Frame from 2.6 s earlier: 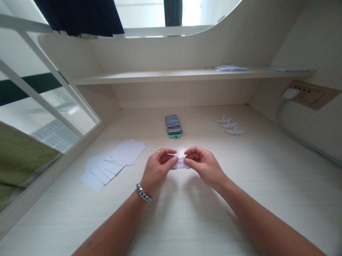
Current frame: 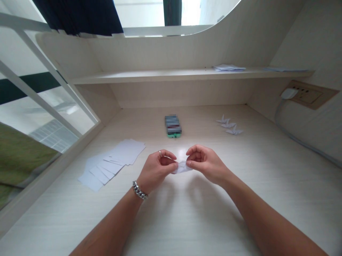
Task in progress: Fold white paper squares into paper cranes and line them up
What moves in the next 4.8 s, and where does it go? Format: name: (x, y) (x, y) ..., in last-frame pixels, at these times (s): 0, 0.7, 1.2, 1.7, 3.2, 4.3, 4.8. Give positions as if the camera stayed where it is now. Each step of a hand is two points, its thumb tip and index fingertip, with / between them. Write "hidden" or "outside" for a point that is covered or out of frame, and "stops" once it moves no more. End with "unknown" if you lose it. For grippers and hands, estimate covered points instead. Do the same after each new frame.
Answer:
left hand: (181, 166)/(176, 161) (184, 167)/(180, 163) (180, 166)/(177, 160) (181, 163)/(178, 160) (182, 160)/(181, 164) (182, 162)/(181, 167) (178, 162)/(177, 151)
right hand: (186, 165)/(186, 157) (182, 166)/(182, 161) (187, 160)/(186, 155) (186, 161)/(185, 157) (182, 160)/(183, 149) (182, 158)/(183, 152) (184, 161)/(181, 150)

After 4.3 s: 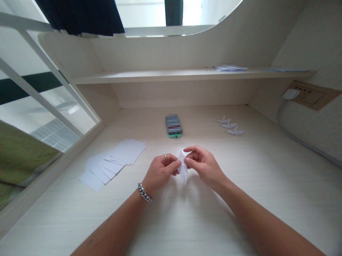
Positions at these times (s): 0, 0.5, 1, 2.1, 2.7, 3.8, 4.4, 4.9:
left hand: (183, 162)/(182, 167) (179, 162)/(178, 151) (182, 163)/(180, 163) (181, 166)/(181, 164) (181, 163)/(180, 159) (183, 162)/(176, 156) stops
right hand: (183, 158)/(184, 152) (185, 162)/(182, 150) (185, 161)/(183, 160) (182, 165)/(183, 163) stops

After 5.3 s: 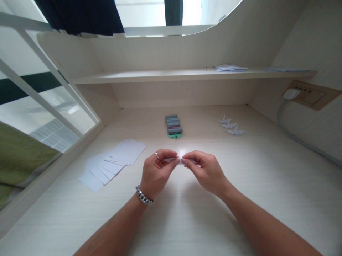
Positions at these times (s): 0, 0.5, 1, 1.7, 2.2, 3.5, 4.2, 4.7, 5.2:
partly folded white paper crane: (180, 161) (179, 159) (179, 159) (180, 161) (180, 161) (181, 163) (180, 163) (181, 165) (183, 169)
left hand: (180, 161)/(176, 156) (179, 160)/(175, 157) (180, 161)/(174, 158) (181, 160)/(178, 155) (182, 162)/(178, 156) (180, 160)/(177, 157) (178, 160)/(175, 156) (178, 161)/(174, 157) (182, 168)/(180, 165)
right hand: (183, 161)/(181, 162) (182, 161)/(181, 159) (181, 163)/(180, 161) (182, 159)/(182, 165) (183, 159)/(181, 164) (182, 161)/(181, 165) (184, 162)/(180, 164) (188, 163)/(185, 165) (187, 165)/(186, 169)

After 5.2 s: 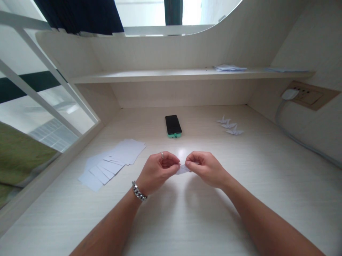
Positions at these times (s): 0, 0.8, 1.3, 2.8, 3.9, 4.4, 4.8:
partly folded white paper crane: (182, 169) (182, 165) (179, 156) (181, 157) (181, 154) (185, 152) (185, 153)
left hand: (182, 167)/(180, 165) (181, 163)/(180, 166) (181, 159)/(180, 159) (180, 159)/(178, 159) (178, 160)/(181, 158) (183, 164)/(187, 160) (182, 160)/(183, 157)
right hand: (187, 164)/(186, 169) (185, 163)/(184, 167) (182, 156)/(179, 159) (183, 158)/(182, 160) (183, 160)/(177, 156) (186, 152)/(185, 155) (184, 155)/(182, 155)

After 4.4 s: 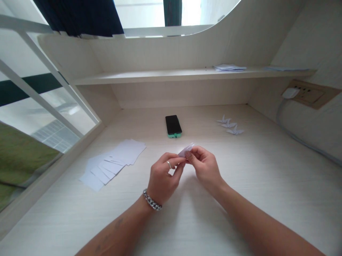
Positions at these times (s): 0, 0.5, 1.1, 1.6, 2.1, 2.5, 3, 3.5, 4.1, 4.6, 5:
partly folded white paper crane: (185, 151) (184, 153) (181, 160) stops
left hand: (183, 163)/(186, 160) (182, 160)/(183, 157) (180, 159)/(179, 159) (182, 159)/(182, 163) (186, 162)/(183, 165) (186, 163)/(183, 165) (187, 163)/(183, 165) (187, 162)/(181, 167) (187, 163)/(182, 166) stops
right hand: (186, 152)/(185, 155) (184, 155)/(182, 155) (181, 157)/(179, 159) (182, 157)/(181, 158) (182, 156)/(181, 157) (182, 155)/(182, 157) (183, 155)/(182, 158) (183, 155)/(182, 157) (184, 155)/(182, 157) (185, 154)/(182, 157) (183, 156)/(182, 159)

